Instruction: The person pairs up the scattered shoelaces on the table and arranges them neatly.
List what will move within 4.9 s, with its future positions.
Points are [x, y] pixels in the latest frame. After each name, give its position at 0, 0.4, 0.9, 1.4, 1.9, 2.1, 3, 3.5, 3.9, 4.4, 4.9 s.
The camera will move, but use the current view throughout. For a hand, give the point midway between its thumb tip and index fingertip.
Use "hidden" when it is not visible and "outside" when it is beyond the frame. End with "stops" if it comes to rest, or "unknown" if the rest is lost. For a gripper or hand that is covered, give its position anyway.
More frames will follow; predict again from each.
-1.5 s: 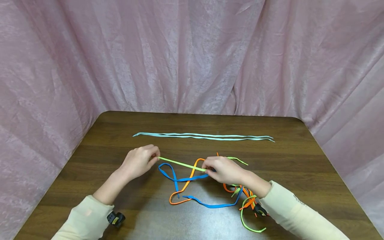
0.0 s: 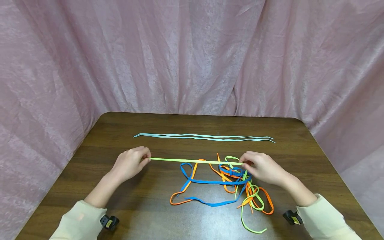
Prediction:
neon green shoelace: [216, 163] [216, 164] [212, 163] [209, 163] [205, 163] [204, 163] [203, 163] [204, 160] [205, 152] [204, 146] [205, 146]
left hand: [148, 159] [148, 159] [140, 159] [133, 159] [128, 160] [127, 159] [123, 159] [126, 155] [130, 148] [130, 142] [134, 142]
right hand: [238, 166] [242, 168] [252, 166] [259, 166] [265, 166] [268, 165] [276, 165] [279, 160] [278, 155] [274, 149] [273, 148]

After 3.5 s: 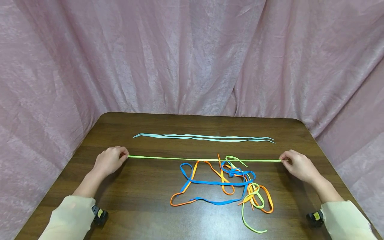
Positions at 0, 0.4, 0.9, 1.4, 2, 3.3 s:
neon green shoelace: [204, 160] [205, 152] [204, 147] stops
left hand: [126, 155] [130, 148] [130, 142] [134, 142] stops
right hand: [279, 161] [278, 155] [273, 150] [273, 148] [272, 147] [269, 147]

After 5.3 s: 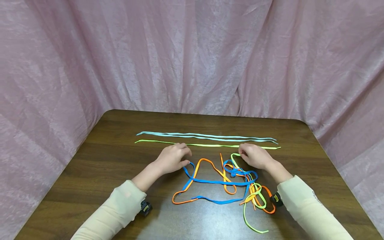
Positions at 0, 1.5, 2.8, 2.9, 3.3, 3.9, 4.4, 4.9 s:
neon green shoelace: [257, 192] [257, 192] [257, 194] [257, 194] [259, 199] [249, 200] [235, 193] [214, 180]
left hand: [188, 159] [235, 199] [237, 218] [235, 215] [225, 197] [200, 177] [181, 167] [164, 159]
right hand: [239, 155] [268, 155] [268, 155] [269, 155] [271, 155] [274, 155] [276, 155] [278, 154]

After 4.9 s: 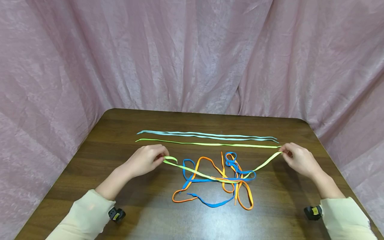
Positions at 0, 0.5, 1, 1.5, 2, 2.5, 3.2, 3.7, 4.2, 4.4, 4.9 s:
neon green shoelace: [214, 179] [211, 168] [206, 159] [206, 160] [206, 165] [206, 165] [206, 165] [224, 163] [236, 161] stops
left hand: [165, 158] [155, 154] [147, 155] [140, 160] [140, 163] [159, 159] [198, 157] [219, 160] [233, 161] stops
right hand: [279, 153] [283, 155] [283, 157] [283, 155] [282, 153] [281, 150] [281, 149] [280, 148] [279, 145] [280, 144] [278, 147]

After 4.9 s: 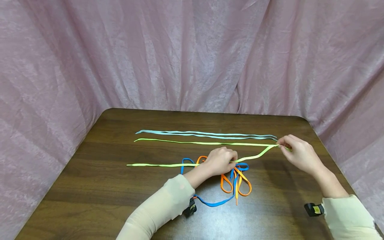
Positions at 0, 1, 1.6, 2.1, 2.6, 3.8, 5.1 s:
neon green shoelace: [236, 161] [213, 161] [208, 156] [207, 155] [209, 155] [209, 147] [207, 144]
left hand: [232, 162] [209, 162] [181, 157] [158, 155] [138, 154] [133, 142] [133, 140]
right hand: [277, 146] [277, 152] [280, 153] [282, 154] [283, 154] [282, 148] [277, 147]

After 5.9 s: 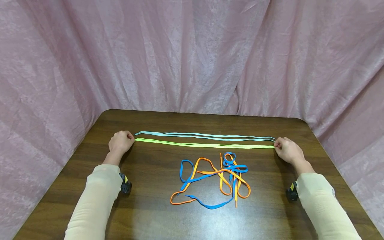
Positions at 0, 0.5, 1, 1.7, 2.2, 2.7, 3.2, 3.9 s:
orange shoelace: [238, 177] [238, 177] [238, 177] [238, 177] [238, 177] [238, 177] [238, 190] [241, 177]
left hand: [131, 139] [131, 139] [135, 138] [161, 144] [173, 155] [179, 163] [183, 170] [185, 169]
right hand: [274, 147] [274, 147] [269, 146] [250, 151] [230, 161] [215, 170] [210, 173] [219, 158]

